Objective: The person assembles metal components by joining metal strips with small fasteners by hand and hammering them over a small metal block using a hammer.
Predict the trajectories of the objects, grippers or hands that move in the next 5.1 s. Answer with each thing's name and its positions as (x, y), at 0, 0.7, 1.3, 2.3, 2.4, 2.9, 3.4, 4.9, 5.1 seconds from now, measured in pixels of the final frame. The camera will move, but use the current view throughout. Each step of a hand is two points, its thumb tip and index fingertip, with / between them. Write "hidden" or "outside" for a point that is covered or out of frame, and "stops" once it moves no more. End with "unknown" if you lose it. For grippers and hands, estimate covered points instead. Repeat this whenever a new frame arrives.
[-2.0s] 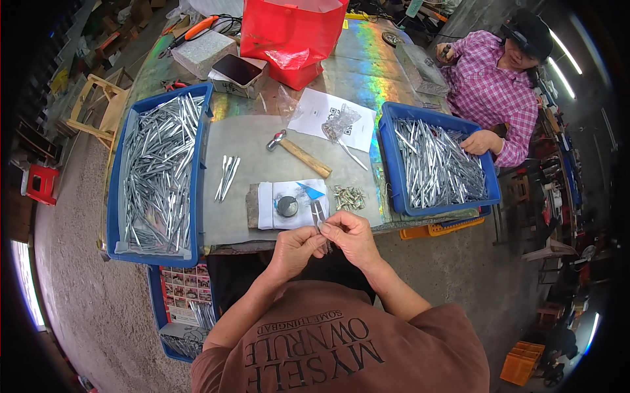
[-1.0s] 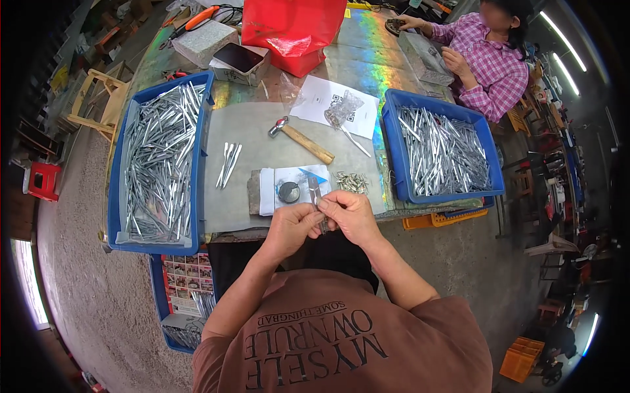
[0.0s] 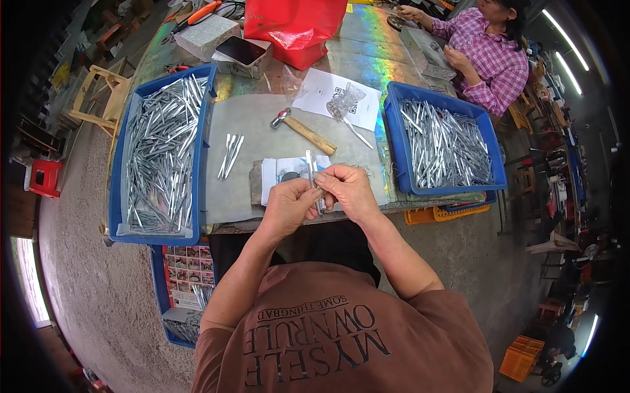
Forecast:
flat silver metal strip: (316, 179) (323, 177) (328, 176) (376, 180) stops
flat silver metal strip: (312, 179) (318, 176) (322, 176) (229, 148) (228, 150) stops
left hand: (320, 190)/(319, 199) (325, 188)/(324, 197) (327, 189)/(328, 197) (241, 164)/(239, 165) (235, 164)/(231, 164) (226, 164)/(226, 161) (179, 187)/(178, 185) (314, 216)/(316, 213) (312, 214)/(316, 212)

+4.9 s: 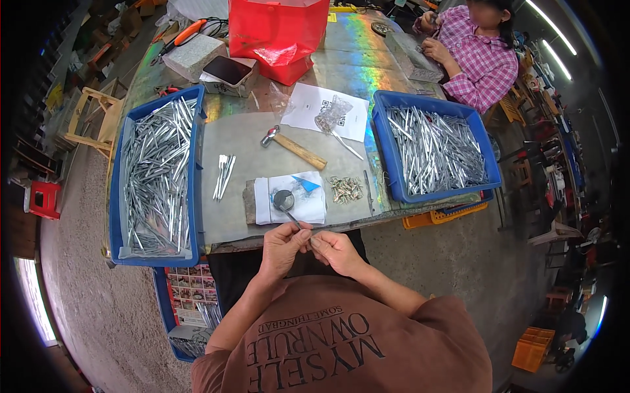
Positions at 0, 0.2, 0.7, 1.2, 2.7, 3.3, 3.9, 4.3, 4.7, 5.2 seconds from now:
flat silver metal strip: (298, 224) (299, 226) (314, 252) (299, 239) (281, 208) (282, 210) (259, 199) (267, 195) (268, 195) (283, 196)
left hand: (308, 231)/(311, 228) (306, 230)/(310, 228) (304, 254)/(311, 254) (303, 251)/(304, 251) (293, 213)/(300, 211) (295, 214)/(300, 213) (272, 199)/(276, 201) (276, 194)/(279, 197) (278, 197)/(280, 200) (285, 199)/(284, 198)
right hand: (313, 240)/(309, 249) (317, 238)/(313, 247) (329, 248)/(329, 241) (348, 204)/(346, 200) (319, 224)/(319, 214) (315, 223)/(320, 212) (315, 219)/(315, 211) (325, 221)/(323, 215) (328, 221)/(325, 216) (326, 161)/(324, 158)

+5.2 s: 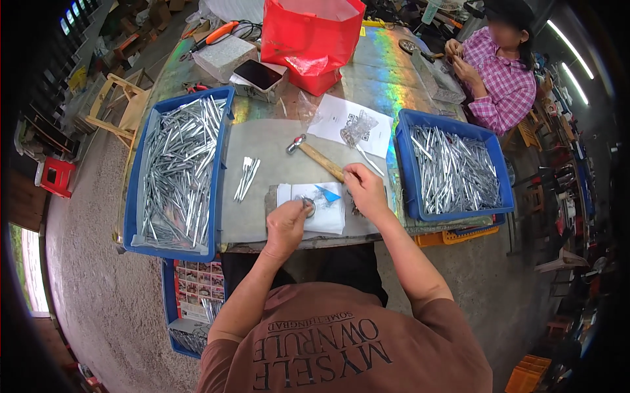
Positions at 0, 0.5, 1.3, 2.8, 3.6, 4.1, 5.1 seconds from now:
wooden-handled ball-peen hammer: (319, 158) (318, 154) (386, 182) (367, 185) (346, 167) (324, 152) (326, 158)
flat silver metal strip: (304, 204) (311, 205) (313, 203) (314, 203) (285, 191) (283, 193) (295, 209)
left hand: (305, 207)/(305, 206) (313, 211)/(312, 207) (312, 210)/(311, 208) (313, 210)/(311, 207) (298, 198)/(297, 200) (296, 198)/(301, 203) (306, 215)/(310, 217)
right hand: (348, 174)/(346, 171) (328, 168)/(331, 158) (410, 222)/(415, 175) (391, 213)/(389, 181) (357, 190)/(351, 169) (331, 163)/(329, 162) (388, 203)/(393, 206)

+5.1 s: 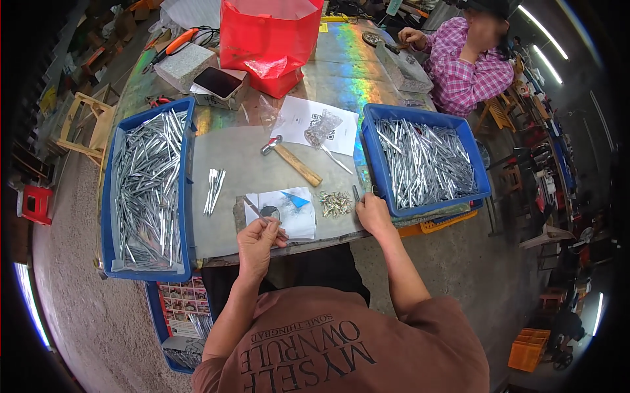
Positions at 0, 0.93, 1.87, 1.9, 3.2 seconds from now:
flat silver metal strip: (356, 197) (308, 232) (305, 238) (305, 238) (290, 224)
flat silver metal strip: (264, 217) (298, 235) (302, 238) (302, 239) (288, 224)
left hand: (276, 222)/(280, 223) (307, 249)/(310, 254) (309, 252)/(311, 258) (309, 252)/(311, 258) (295, 235)/(299, 242)
right hand: (361, 200)/(366, 202) (312, 235)/(311, 237) (309, 240)/(309, 242) (309, 240)/(310, 243) (292, 221)/(292, 227)

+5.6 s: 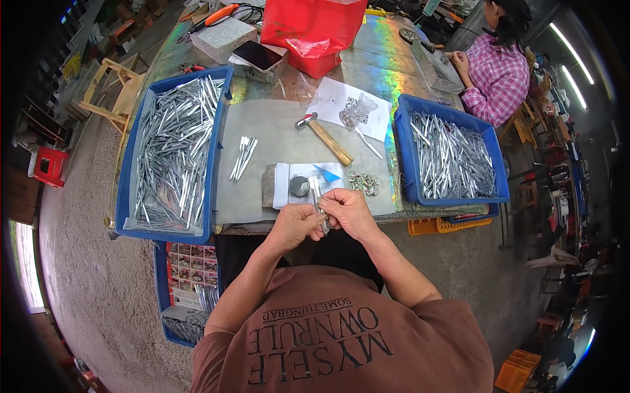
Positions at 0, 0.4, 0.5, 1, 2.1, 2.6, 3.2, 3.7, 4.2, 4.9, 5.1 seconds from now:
flat silver metal strip: (321, 202) (321, 203) (322, 203) (321, 203) (326, 202) (382, 187) (386, 179) hidden hidden hidden hidden
flat silver metal strip: (317, 203) (317, 204) (318, 204) hidden (321, 203) (306, 200) (307, 201) (307, 202) (269, 177) (244, 151) (244, 151)
right hand: (322, 199)/(320, 204) (323, 200)/(321, 206) (323, 200)/(321, 206) (321, 200)/(320, 205) (326, 200)/(324, 205) (379, 183)/(379, 187) (387, 182)/(389, 183) (382, 184)/(384, 183) (382, 184)/(383, 183) (375, 190)/(375, 186) (372, 191)/(372, 187)

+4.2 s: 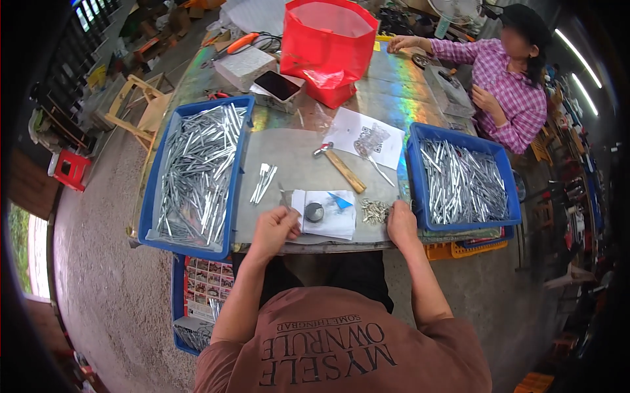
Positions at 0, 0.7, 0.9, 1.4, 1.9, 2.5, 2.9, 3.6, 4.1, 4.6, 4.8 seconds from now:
flat silver metal strip: (285, 202) (264, 176) (263, 176) (257, 183) stops
flat silver metal strip: hidden hidden hidden hidden hidden (214, 215) (311, 238) (317, 230) (308, 223) stops
left hand: (296, 213)/(298, 222) (258, 190)/(259, 188) (257, 191)/(258, 189) (222, 198)/(219, 194) (214, 220)/(211, 217) (222, 211)/(223, 208) (300, 243)/(306, 239) (328, 236)/(331, 230) (315, 224)/(319, 222) stops
right hand: (394, 210)/(395, 209) (386, 216)/(387, 212) (384, 217)/(384, 213) (381, 218)/(381, 214) (378, 218)/(377, 213) (374, 218)/(373, 214) (347, 217)/(345, 211) (345, 221)/(346, 216) (346, 230)/(346, 220) (337, 240)/(338, 227) (337, 241)/(338, 226)

